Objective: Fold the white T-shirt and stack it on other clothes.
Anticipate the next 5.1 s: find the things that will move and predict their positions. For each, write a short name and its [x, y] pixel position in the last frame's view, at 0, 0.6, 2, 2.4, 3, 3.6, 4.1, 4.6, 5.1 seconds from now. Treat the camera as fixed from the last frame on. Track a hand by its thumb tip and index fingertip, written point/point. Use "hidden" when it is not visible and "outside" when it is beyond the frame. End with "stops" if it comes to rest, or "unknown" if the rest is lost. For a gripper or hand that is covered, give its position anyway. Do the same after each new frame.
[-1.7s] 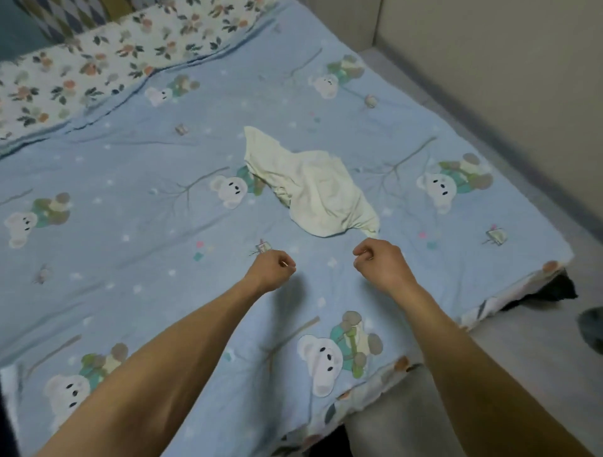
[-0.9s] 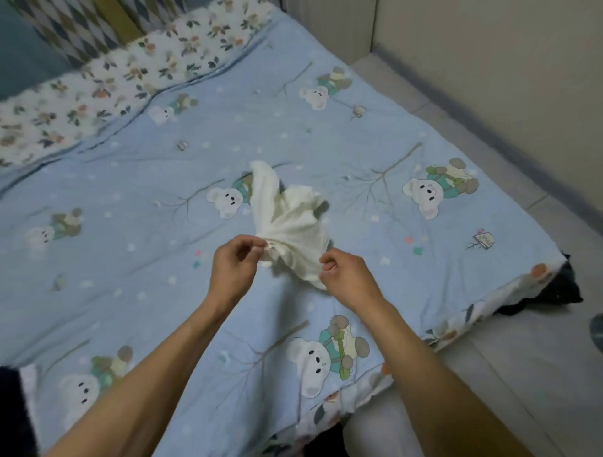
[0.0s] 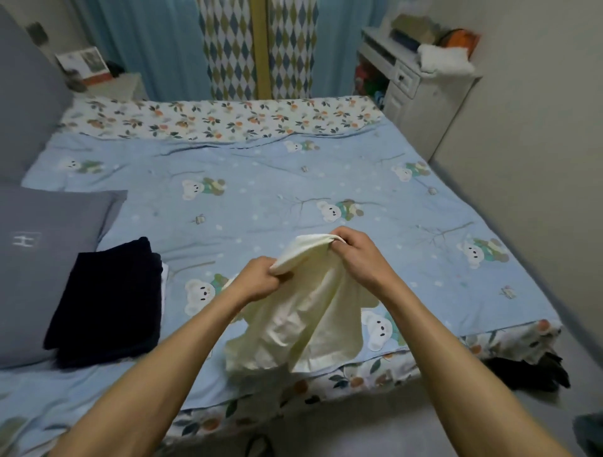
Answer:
white T-shirt: [303, 309] [308, 306] [296, 302] [314, 314] [302, 309] [329, 333] [363, 339] [363, 326] [341, 298]
left hand: [290, 277]/[287, 280] [324, 256]/[326, 258] [244, 249]/[221, 244] [290, 239]/[303, 234] [296, 247]/[305, 253] [315, 256]/[322, 236] [373, 278]/[380, 257] [369, 264]/[358, 264] [303, 209]/[301, 192]
right hand: [333, 243]/[327, 249] [345, 269]/[338, 272] [332, 254]/[336, 262] [316, 246]/[324, 248] [351, 241]/[342, 251] [363, 263]/[337, 246] [400, 258]/[386, 246] [430, 251]/[414, 244] [432, 243]/[415, 241]

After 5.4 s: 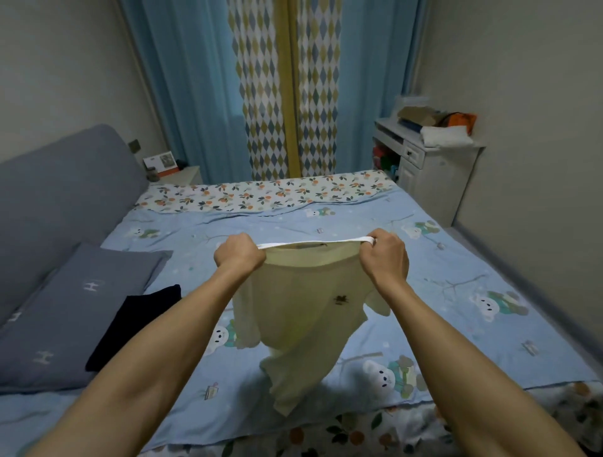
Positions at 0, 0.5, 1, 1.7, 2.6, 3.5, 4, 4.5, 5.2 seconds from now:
white T-shirt: [303, 316] [304, 319] [307, 341] [307, 386] outside outside outside outside outside
left hand: [252, 249]/[252, 253] [244, 242]/[234, 251] [225, 277]/[237, 269] [182, 286]/[195, 275] [193, 356]/[181, 375] [244, 455]/[211, 449] [187, 434]/[200, 402] outside [178, 455]/outside
right hand: [371, 243]/[365, 244] [357, 256]/[359, 245] [377, 259]/[372, 258] [421, 278]/[411, 275] [400, 350]/[415, 364] [349, 453]/outside [374, 455]/[357, 441] outside outside

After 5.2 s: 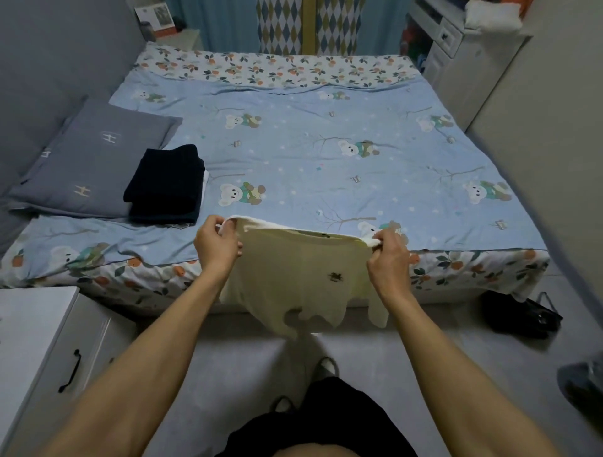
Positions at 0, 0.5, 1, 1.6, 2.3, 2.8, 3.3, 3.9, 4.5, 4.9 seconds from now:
white T-shirt: [301, 278] [295, 242] [289, 157] [281, 193] [289, 191] [304, 186] [310, 190] [312, 180] [302, 202] [298, 207]
left hand: [228, 218]/[229, 225] [240, 176]/[229, 189] [246, 100]/[239, 108] [262, 162]/[259, 159] [302, 162]/[309, 158] [326, 164]/[324, 165] [340, 174]/[342, 172] [323, 166]/[325, 170] [306, 178]/[304, 179] [301, 189]/[301, 188]
right hand: [381, 248]/[374, 243] [370, 200]/[364, 200] [334, 116]/[332, 119] [301, 164]/[306, 163] [309, 168]/[312, 170] [337, 162]/[341, 170] [352, 181]/[353, 182] [337, 171]/[337, 169] [329, 196]/[337, 188] [338, 198]/[338, 199]

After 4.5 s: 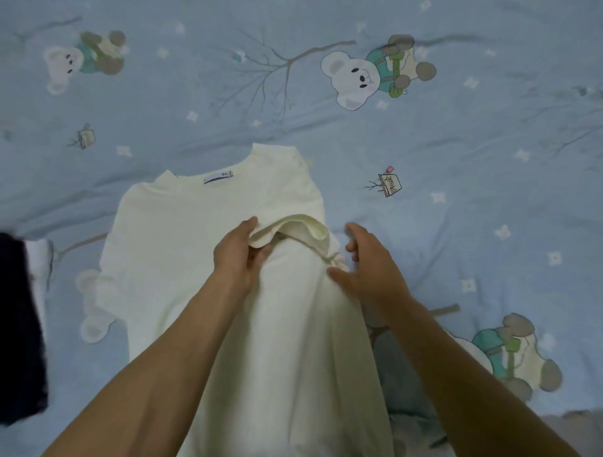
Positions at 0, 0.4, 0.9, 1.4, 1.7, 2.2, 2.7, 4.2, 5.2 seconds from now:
white T-shirt: [264, 311] [259, 319] [259, 321] [254, 301] [249, 291] [249, 291] [245, 297] [217, 322] [240, 309]
left hand: [263, 223]/[258, 223] [258, 256]/[256, 248] [250, 258]/[239, 249] [271, 236]/[262, 230] [266, 239]/[241, 230] [260, 236]/[232, 229] [198, 245]/[198, 249] [151, 343]/[156, 316] [155, 338]/[153, 332]
right hand: [330, 267]/[345, 229] [353, 265]/[353, 265] [362, 281]/[357, 267] [294, 179]/[275, 157] [288, 183]/[289, 174] [307, 163]/[302, 146] [247, 198]/[243, 193] [135, 245]/[160, 256] [209, 294]/[219, 290]

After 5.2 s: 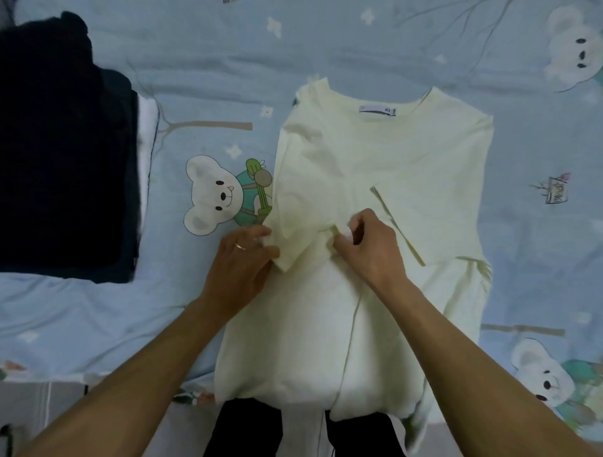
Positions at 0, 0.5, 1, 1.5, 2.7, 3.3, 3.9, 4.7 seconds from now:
white T-shirt: [358, 259] [356, 260] [355, 254] [347, 250] [353, 255] [347, 257] [344, 248] [347, 235]
left hand: [269, 256]/[272, 251] [265, 242]/[250, 212] [245, 238]/[247, 230] [246, 250]/[254, 238] [218, 241]/[216, 235] [209, 196]/[221, 192] [258, 121]/[263, 115] [269, 104]/[260, 101]
right hand: [339, 235]/[352, 235] [368, 239]/[368, 222] [280, 117]/[295, 118] [269, 119]/[280, 112] [291, 226]/[297, 226] [318, 200]/[335, 205] [293, 164]/[312, 157] [300, 98]/[311, 80]

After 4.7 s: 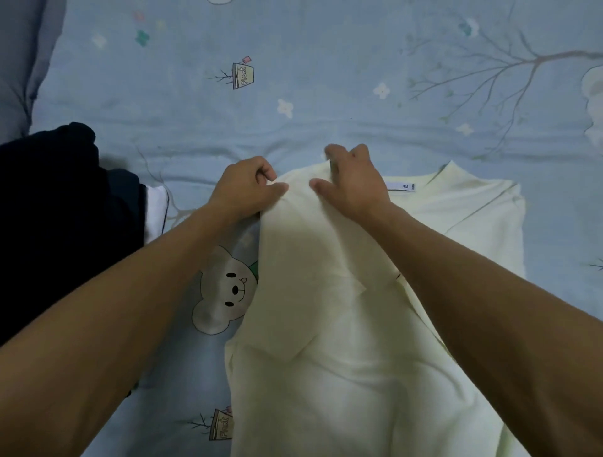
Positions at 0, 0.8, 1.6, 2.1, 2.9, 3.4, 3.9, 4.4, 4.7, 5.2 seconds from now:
white T-shirt: [377, 330] [382, 321] [382, 367] [381, 401] [380, 419] outside [410, 442] [386, 420] stops
left hand: [282, 185]/[273, 182] [275, 165]/[263, 184] [249, 438]/[246, 448] outside outside outside outside outside outside outside
right hand: [315, 178]/[326, 157] [324, 204]/[325, 180] [319, 440]/[316, 424] outside outside outside outside outside outside outside

